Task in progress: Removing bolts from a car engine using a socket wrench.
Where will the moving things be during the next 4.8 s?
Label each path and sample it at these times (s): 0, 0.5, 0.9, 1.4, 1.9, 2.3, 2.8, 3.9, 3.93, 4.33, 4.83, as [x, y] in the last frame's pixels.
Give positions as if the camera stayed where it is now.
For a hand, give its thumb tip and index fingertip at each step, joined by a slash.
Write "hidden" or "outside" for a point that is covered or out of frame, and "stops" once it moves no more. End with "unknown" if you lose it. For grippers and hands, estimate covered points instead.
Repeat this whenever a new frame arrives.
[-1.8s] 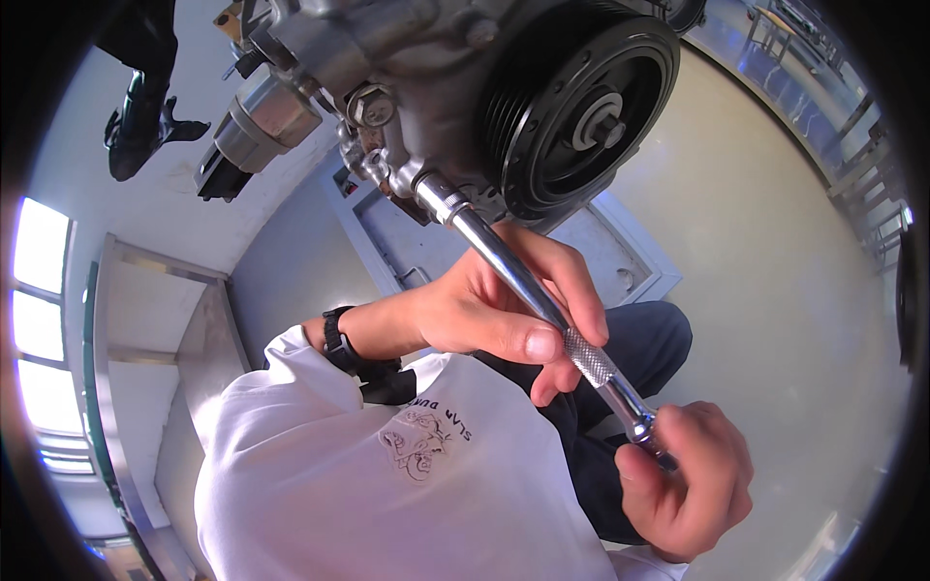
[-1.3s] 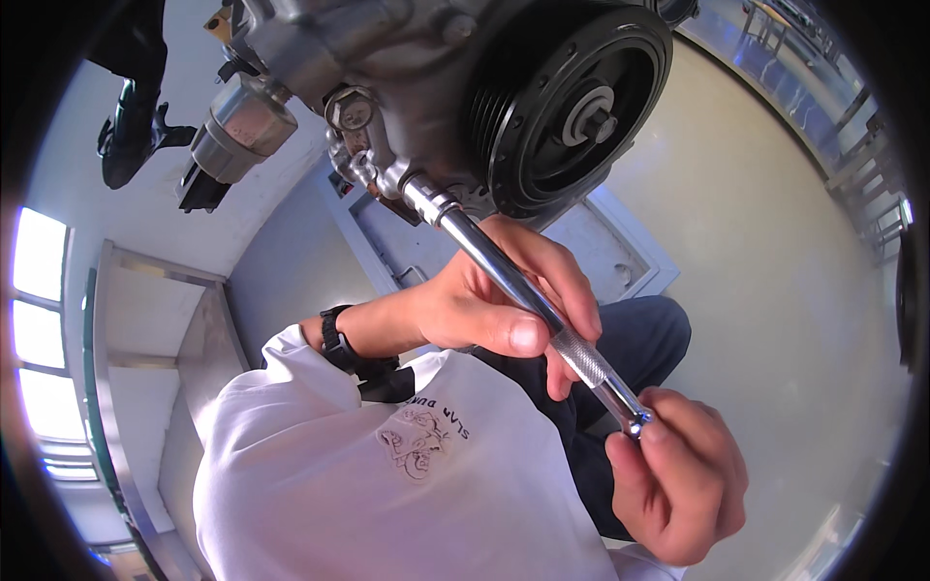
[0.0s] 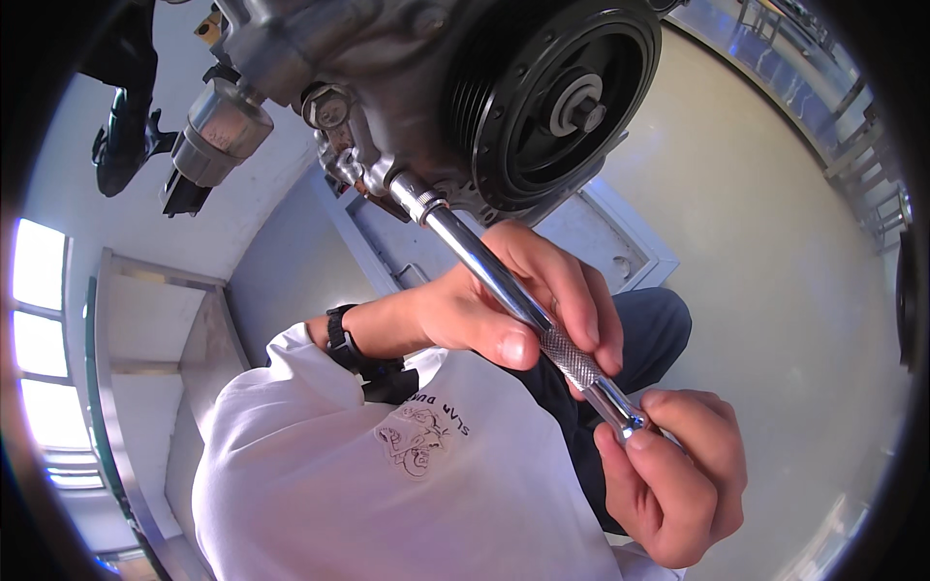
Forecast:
chrome socket extension bar: [526, 308] [541, 315] [475, 300] [483, 303] [491, 316] [487, 304] [486, 305] [567, 295] [570, 292] [559, 290] [537, 284]
left hand: [515, 355]/[584, 345] [462, 364]/[526, 332] [446, 330]/[470, 286] [481, 354]/[508, 306] [478, 355]/[518, 314] [467, 335]/[513, 304] [475, 350]/[516, 315] [547, 331]/[637, 312] [559, 325]/[647, 304] [544, 321]/[627, 319] [522, 291]/[657, 289]
right hand: [598, 436]/[657, 419] [592, 429]/[638, 412] [578, 433]/[628, 396] [597, 437]/[638, 416] [588, 442]/[622, 418] [591, 433]/[631, 415] [583, 436]/[626, 407] [641, 446]/[703, 397] [658, 441]/[708, 395] [642, 427]/[685, 388] [656, 417]/[682, 401]

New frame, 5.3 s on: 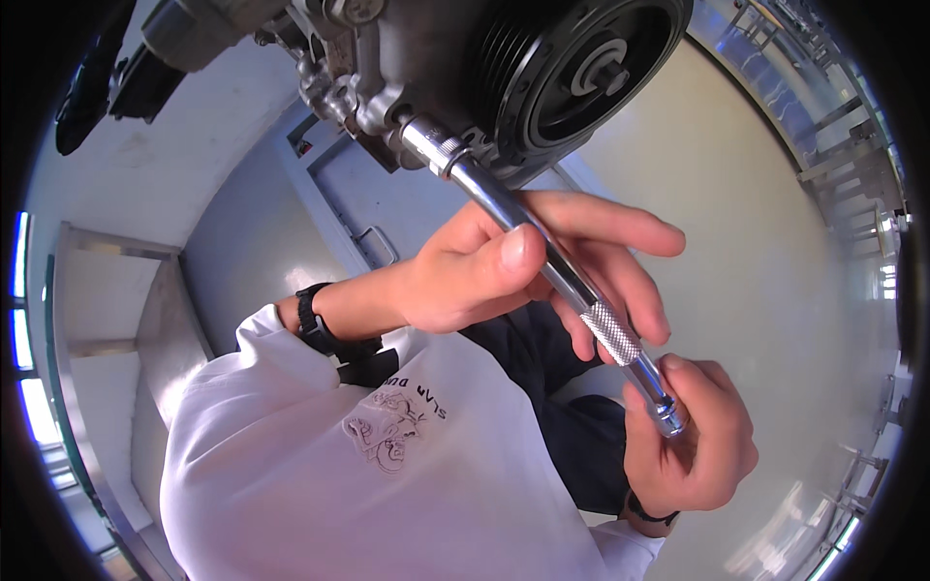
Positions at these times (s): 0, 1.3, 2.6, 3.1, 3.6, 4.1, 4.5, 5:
chrome socket extension bar: [555, 267] [538, 258] [550, 284] [572, 339] [690, 349] [725, 184] [716, 179] [709, 140]
short hex bolt: [403, 116] [400, 125] [409, 139] [419, 161] [408, 152] [500, 259] hidden hidden
left hand: [523, 225]/[669, 226] [450, 155]/[611, 266] [496, 331]/[653, 271] [420, 176]/[610, 169] [383, 131]/[476, 202] [498, 259]/[482, 280] [492, 260]/[467, 269] [667, 97]/[691, 114]
right hand: [615, 372]/[670, 351] [655, 378]/[661, 344] [620, 391]/[664, 373] [638, 485]/[668, 457] [760, 429]/[774, 401] [778, 246]/[759, 240] [754, 223]/[735, 222] [742, 187]/[744, 187]

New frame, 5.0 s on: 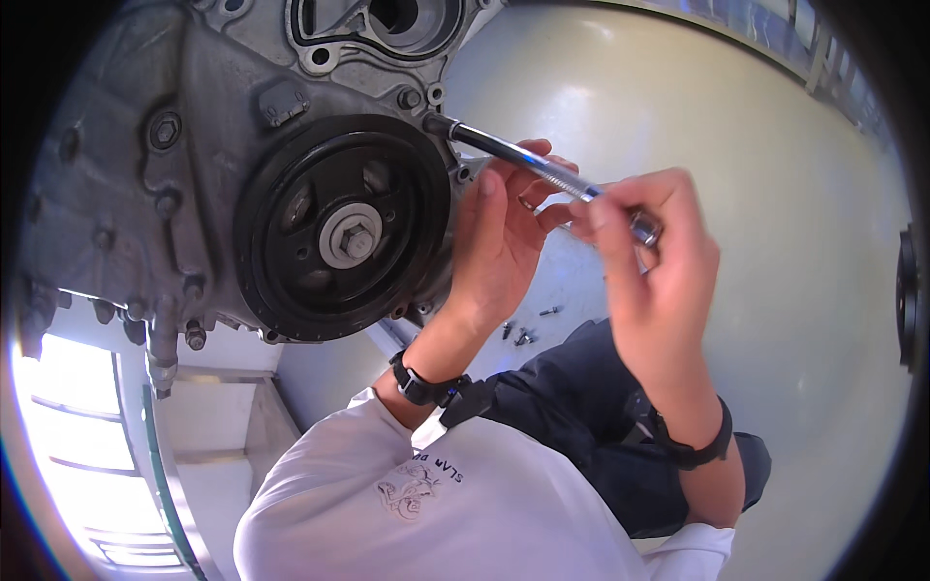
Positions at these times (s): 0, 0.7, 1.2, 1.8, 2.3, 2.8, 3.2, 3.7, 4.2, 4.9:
chrome socket extension bar: [549, 170] [531, 181] [544, 147] [561, 166] [576, 177] [531, 177] [542, 173] [537, 170] [545, 163] [545, 174]
left hand: [480, 161]/[546, 143] [462, 148]/[500, 103] [504, 139]/[557, 115] [534, 146]/[575, 118] [544, 174]/[573, 140] [532, 177]/[549, 144] [546, 174]/[571, 145] [550, 170]/[575, 155] [549, 156]/[580, 149] [516, 151]/[565, 151]
right hand: [602, 201]/[617, 194] [599, 248]/[627, 219] [636, 216]/[653, 187] [678, 211]/[678, 201] [684, 226]/[683, 208] [633, 245]/[643, 223] [637, 239]/[648, 213] [632, 206]/[646, 236] [647, 207]/[659, 200] [644, 213]/[651, 224]

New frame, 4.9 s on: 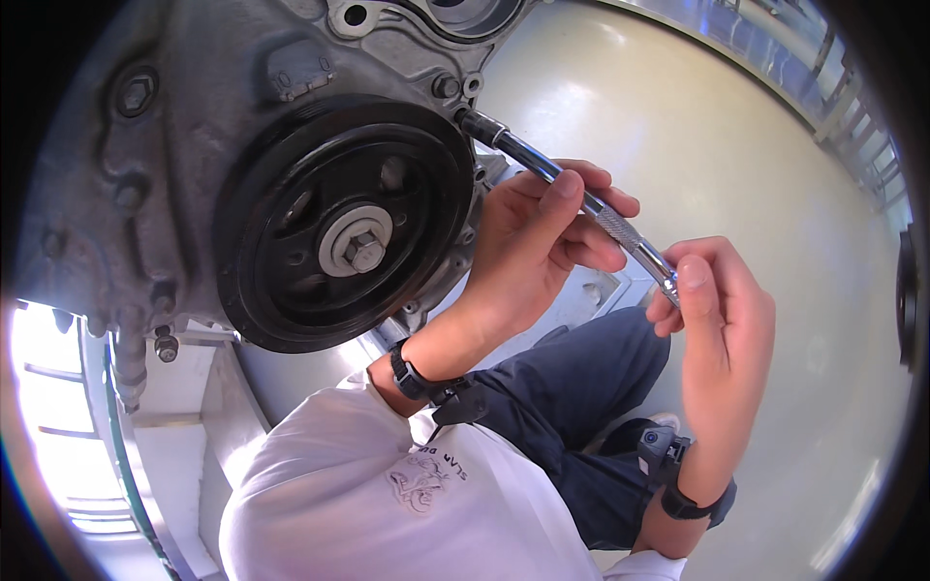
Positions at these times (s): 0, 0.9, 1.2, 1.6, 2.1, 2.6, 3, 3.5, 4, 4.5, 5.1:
chrome socket extension bar: [581, 196] [590, 199] [600, 193] [602, 200] [607, 197] [607, 196] [603, 192] [611, 204] [614, 202] [609, 203] [700, 264]
left hand: [555, 164]/[603, 174] [561, 146]/[615, 127] [564, 167]/[609, 156] [586, 165]/[629, 149] [618, 209]/[628, 229] [616, 198]/[645, 190] [614, 210]/[637, 195] [608, 207]/[637, 190] [616, 227]/[640, 189] [596, 190]/[636, 160] [451, 129]/[490, 101]
right hand: [677, 264]/[677, 272] [647, 291]/[659, 283] [677, 262]/[694, 254] [666, 276]/[680, 266] [677, 266]/[698, 256] [673, 264]/[690, 254] [686, 258]/[703, 251] [677, 282]/[685, 267] [685, 252]/[696, 242] [673, 266]/[688, 234] [774, 250]/[765, 242]

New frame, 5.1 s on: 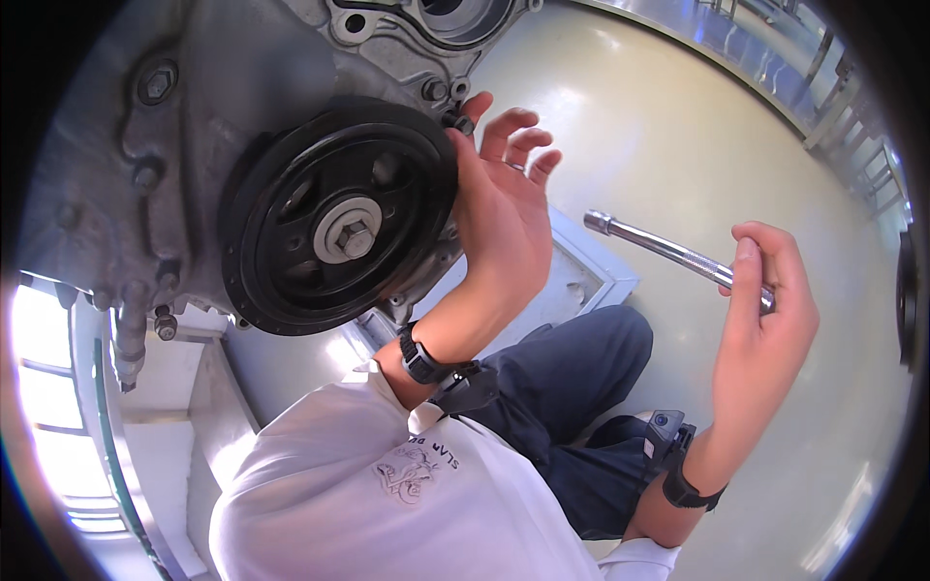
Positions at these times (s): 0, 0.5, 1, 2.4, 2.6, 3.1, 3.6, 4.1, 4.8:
chrome socket extension bar: [683, 256] [683, 255] [624, 220] [612, 195] [620, 194] [624, 194] [680, 209] [630, 160] [557, 170]
dark hex bolt: [461, 125] [451, 127] [458, 120] [480, 115] [486, 116] [487, 122] [521, 298] hidden hidden
left hand: [448, 126]/[486, 101] [444, 128]/[488, 111] [542, 159]/[602, 147] [551, 157]/[612, 162] [557, 155]/[618, 152] [488, 114]/[531, 115] [532, 298]/[528, 315] [599, 257]/[610, 201] [518, 136]/[583, 158]
right hand: [754, 242]/[745, 235] [761, 230]/[752, 225] [704, 221]/[699, 211] [686, 273]/[704, 238] [693, 259]/[709, 239] [717, 249]/[737, 252] [797, 256]/[802, 248] [743, 245]/[757, 239] [669, 251]/[697, 244]

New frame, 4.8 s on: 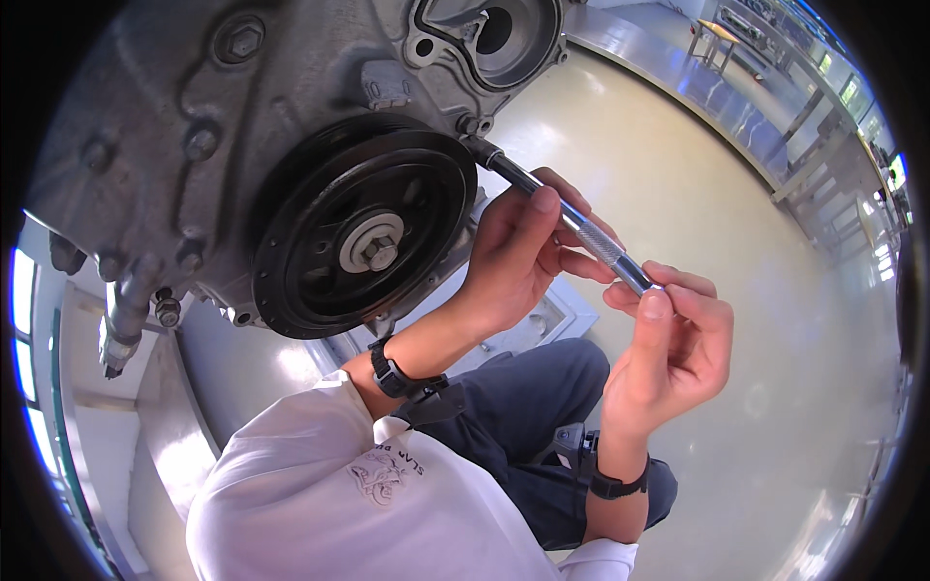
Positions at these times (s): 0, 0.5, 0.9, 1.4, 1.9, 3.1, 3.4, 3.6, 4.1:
chrome socket extension bar: [567, 214] [571, 199] [565, 198] [584, 208] [596, 210] [600, 214] [597, 214] [599, 206] [602, 219]
dark hex flange bolt: [468, 125] [461, 127] [460, 125] hidden hidden [486, 128] [484, 127] [487, 124] [491, 138]
left hand: [538, 179]/[586, 205] [543, 167]/[586, 197] [537, 167]/[582, 190] [550, 183]/[596, 181] [572, 205]/[623, 195] [588, 195]/[632, 199] [593, 208]/[619, 213] [610, 217]/[631, 209] [611, 230]/[631, 205]
right hand: [651, 290]/[674, 286] [665, 277]/[677, 271] [660, 271]/[664, 269] [638, 282]/[658, 270] [654, 287]/[659, 265] [652, 271]/[666, 268] [647, 274]/[662, 266] [655, 270]/[668, 255] [652, 279]/[662, 267]

